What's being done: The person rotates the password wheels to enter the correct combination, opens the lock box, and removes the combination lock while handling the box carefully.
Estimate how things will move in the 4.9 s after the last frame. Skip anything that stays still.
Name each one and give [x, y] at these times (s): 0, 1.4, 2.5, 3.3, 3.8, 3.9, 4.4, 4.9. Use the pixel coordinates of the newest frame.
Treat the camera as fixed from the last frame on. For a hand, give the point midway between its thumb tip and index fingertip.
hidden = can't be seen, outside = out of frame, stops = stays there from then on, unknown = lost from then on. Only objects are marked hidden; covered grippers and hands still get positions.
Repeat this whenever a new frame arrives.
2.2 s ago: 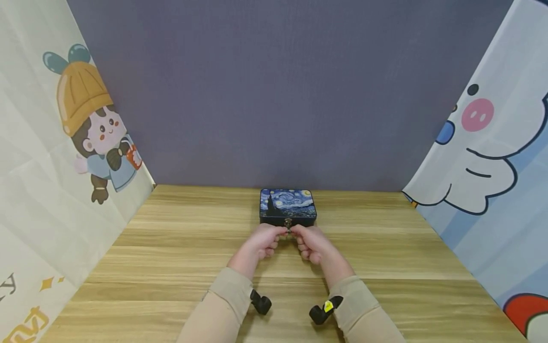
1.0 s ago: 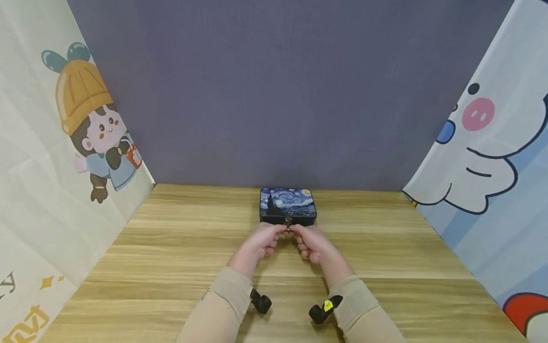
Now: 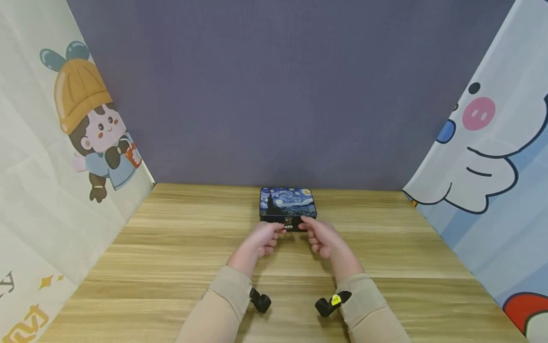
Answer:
right hand: [302, 223] [296, 234] [296, 233] [295, 230] [298, 226] [299, 226] [297, 231] [300, 235]

